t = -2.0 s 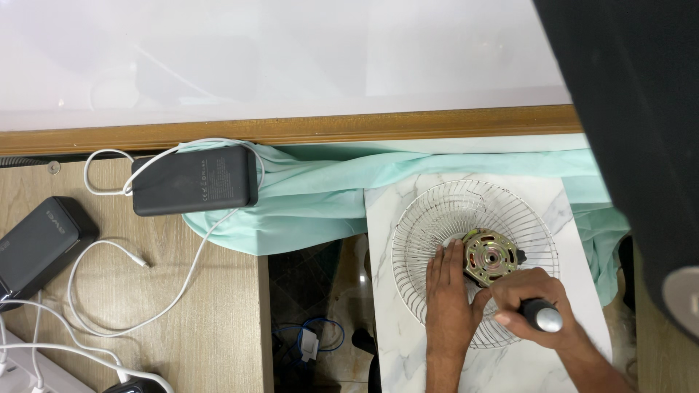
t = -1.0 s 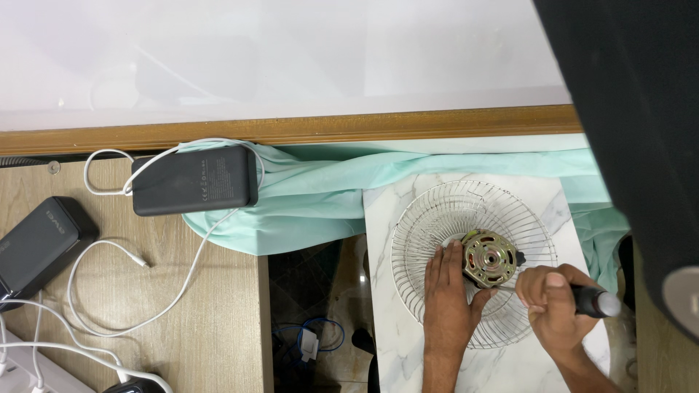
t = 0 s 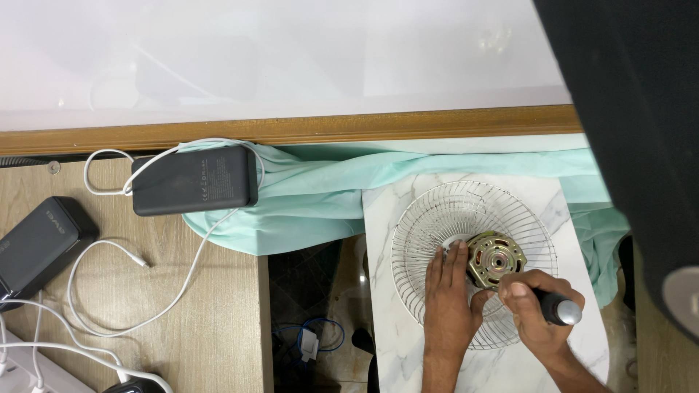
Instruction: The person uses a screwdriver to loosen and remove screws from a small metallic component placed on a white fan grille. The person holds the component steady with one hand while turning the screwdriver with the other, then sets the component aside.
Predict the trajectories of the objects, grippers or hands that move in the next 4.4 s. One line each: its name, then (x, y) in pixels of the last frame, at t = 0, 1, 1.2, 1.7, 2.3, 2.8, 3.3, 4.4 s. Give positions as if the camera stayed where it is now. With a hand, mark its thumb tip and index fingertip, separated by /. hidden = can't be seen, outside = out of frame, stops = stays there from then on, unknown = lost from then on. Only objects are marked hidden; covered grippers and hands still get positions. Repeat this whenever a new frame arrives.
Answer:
black and red screwdriver: (540, 302) (548, 289) (544, 300) (506, 333) (544, 335) (555, 323) (557, 338) (522, 308)
left hand: (490, 293)/(460, 245) (503, 301)/(455, 243) (500, 303)/(457, 243) (484, 301)/(461, 248) (504, 297)/(474, 245) (507, 300)/(477, 246) (504, 303)/(479, 247) (501, 294)/(473, 244)
right hand: (520, 284)/(509, 291) (522, 273)/(522, 293) (515, 289)/(512, 298) (470, 333)/(481, 331) (525, 343)/(522, 335) (532, 320)/(543, 331) (542, 363)/(561, 346) (514, 331)/(508, 296)

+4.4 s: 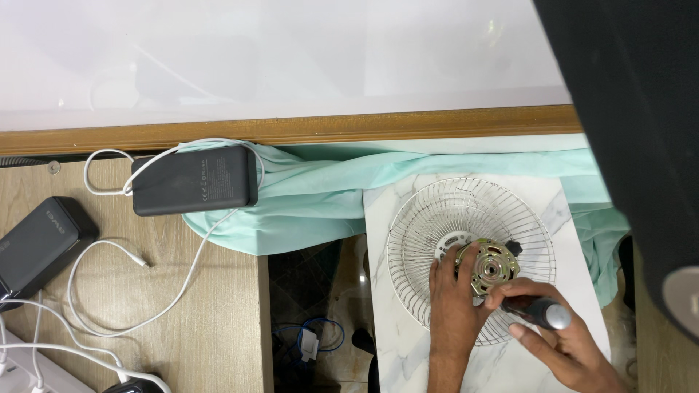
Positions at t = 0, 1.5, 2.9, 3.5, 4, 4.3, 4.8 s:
brass-colored metal fan motor: (489, 269) (499, 275) (495, 269) (502, 274) stops
black and red screwdriver: (522, 307) (549, 333) (549, 322) (552, 336) (564, 342) (543, 348) (562, 338)
left hand: (501, 294)/(473, 243) (501, 309)/(480, 252) (507, 301)/(467, 250) (504, 306)/(475, 253) stops
right hand: (514, 330)/(508, 295) (528, 341)/(521, 333) (543, 345)/(537, 309) (527, 359)/(549, 350) (538, 340)/(545, 346) (529, 375)/(521, 362) (537, 333)/(545, 348)

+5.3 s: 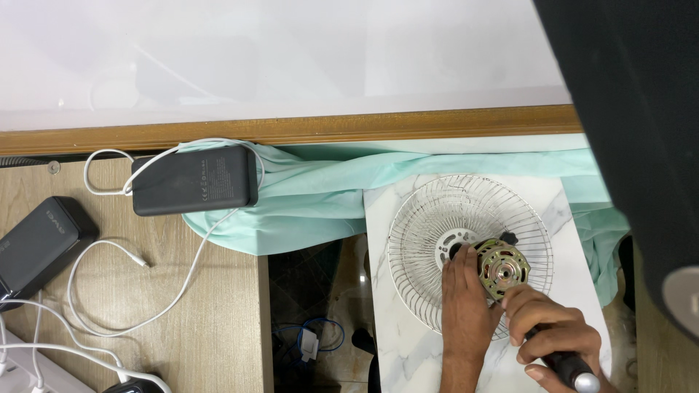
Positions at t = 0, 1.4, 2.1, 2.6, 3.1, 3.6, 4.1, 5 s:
brass-colored metal fan motor: (501, 270) (494, 260) (492, 258) (490, 257) (495, 257) (500, 259) (484, 259) (476, 254)
black and red screwdriver: (548, 348) (560, 301) (545, 283) (541, 284) (538, 285) (549, 273) (533, 269) (562, 278)
left hand: (505, 300)/(474, 249) (513, 288)/(460, 242) (488, 291)/(456, 238) (512, 296)/(457, 244) (515, 287)/(462, 240) (511, 290)/(469, 244) (511, 292)/(463, 236) (489, 265)/(449, 238)
right hand: (534, 371)/(529, 360) (531, 286)/(536, 282) (519, 283)/(520, 263) (526, 291)/(521, 263) (499, 302)/(520, 242) (508, 268)/(525, 243) (514, 259)/(513, 267) (563, 264)/(558, 254)

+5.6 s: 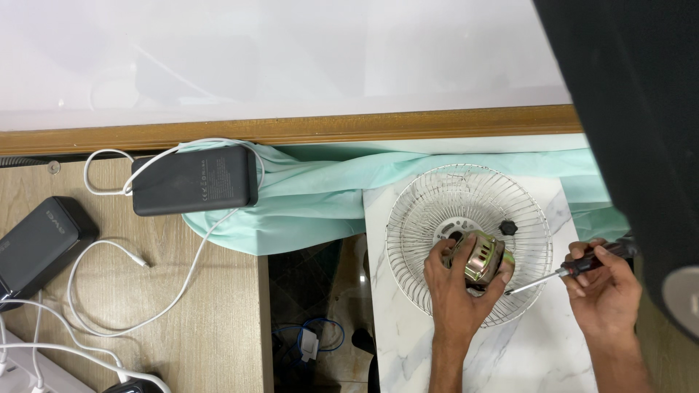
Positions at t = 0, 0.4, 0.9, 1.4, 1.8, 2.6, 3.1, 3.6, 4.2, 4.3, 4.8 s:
brass-colored metal fan motor: (478, 259) (477, 259) (476, 261) (472, 265) (472, 276) (471, 278) (472, 277) (472, 277) (489, 278) stops
black and red screwdriver: (576, 266) (582, 265) (577, 264) (570, 255) (566, 250) (573, 261) (571, 262) (569, 262) (578, 270) (578, 268) (571, 275)
left hand: (503, 280)/(471, 240) (498, 270)/(459, 251) (489, 268)/(462, 238) (502, 277)/(454, 255) (499, 288)/(462, 251) (502, 290)/(473, 253) (500, 286)/(473, 256) (499, 286)/(469, 255) (521, 288)/(491, 262) stops
right hand: (599, 252)/(594, 256) (621, 263)/(612, 269) (615, 264)/(606, 268) (606, 257)/(601, 255) (599, 253)/(591, 230) (601, 258)/(608, 242) (601, 271)/(609, 236) (599, 274)/(609, 232) (575, 269)/(585, 264) (580, 266)/(583, 265) (554, 280)/(558, 266)

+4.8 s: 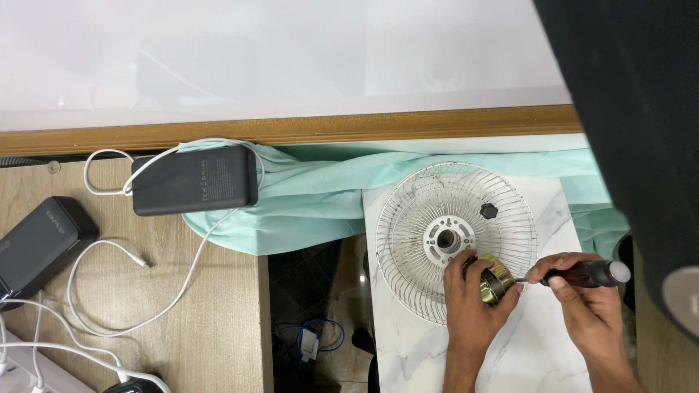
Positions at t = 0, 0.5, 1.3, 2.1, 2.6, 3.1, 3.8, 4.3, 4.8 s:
brass-colored metal fan motor: (488, 278) (488, 279) (487, 279) (486, 287) (489, 290) (492, 292) (491, 292) (489, 292) (483, 292)
black and red screwdriver: (570, 276) (573, 272) (571, 275) (530, 278) (542, 262) (535, 269) (581, 264) (572, 262) (561, 259)
left hand: (518, 289)/(487, 262) (512, 282)/(477, 255) (504, 278)/(479, 259) (488, 271)/(480, 258) (481, 268)/(483, 257) (486, 268)/(492, 263) (488, 273)/(492, 263) (483, 272)/(489, 261) (472, 273)/(476, 255)
right hand: (553, 281)/(557, 266) (563, 273)/(566, 264) (555, 278)/(563, 265) (512, 285)/(513, 271) (531, 268)/(537, 244) (527, 278)/(530, 250) (633, 257)/(620, 253) (614, 258)/(606, 254) (592, 256)/(592, 252)

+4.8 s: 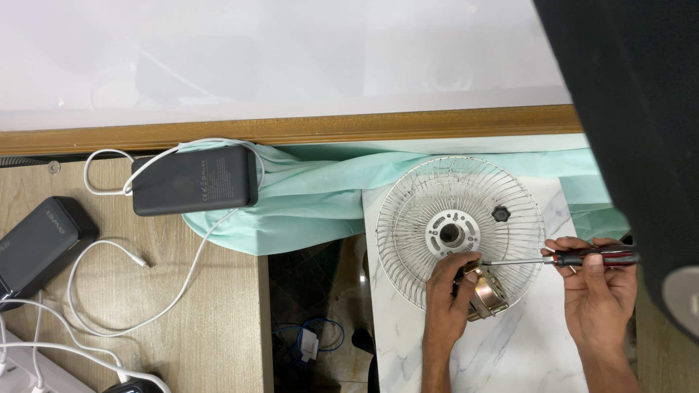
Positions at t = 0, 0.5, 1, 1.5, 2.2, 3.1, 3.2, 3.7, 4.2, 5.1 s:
black and red screwdriver: (560, 259) (559, 252) (554, 243) (556, 242) (555, 248) (554, 252) stops
left hand: (472, 273)/(476, 255) (471, 272)/(476, 256) (475, 274)/(483, 261) (486, 273)/(486, 261) (481, 280)/(479, 260) stops
right hand: (592, 255)/(591, 252) (588, 249)/(588, 247) (578, 242)/(576, 222) (583, 240)/(577, 209) (568, 246)/(568, 229) (566, 251)/(571, 236) (564, 251)/(576, 238) (573, 260)/(581, 230) (568, 258)/(575, 230) (562, 256)/(572, 240)

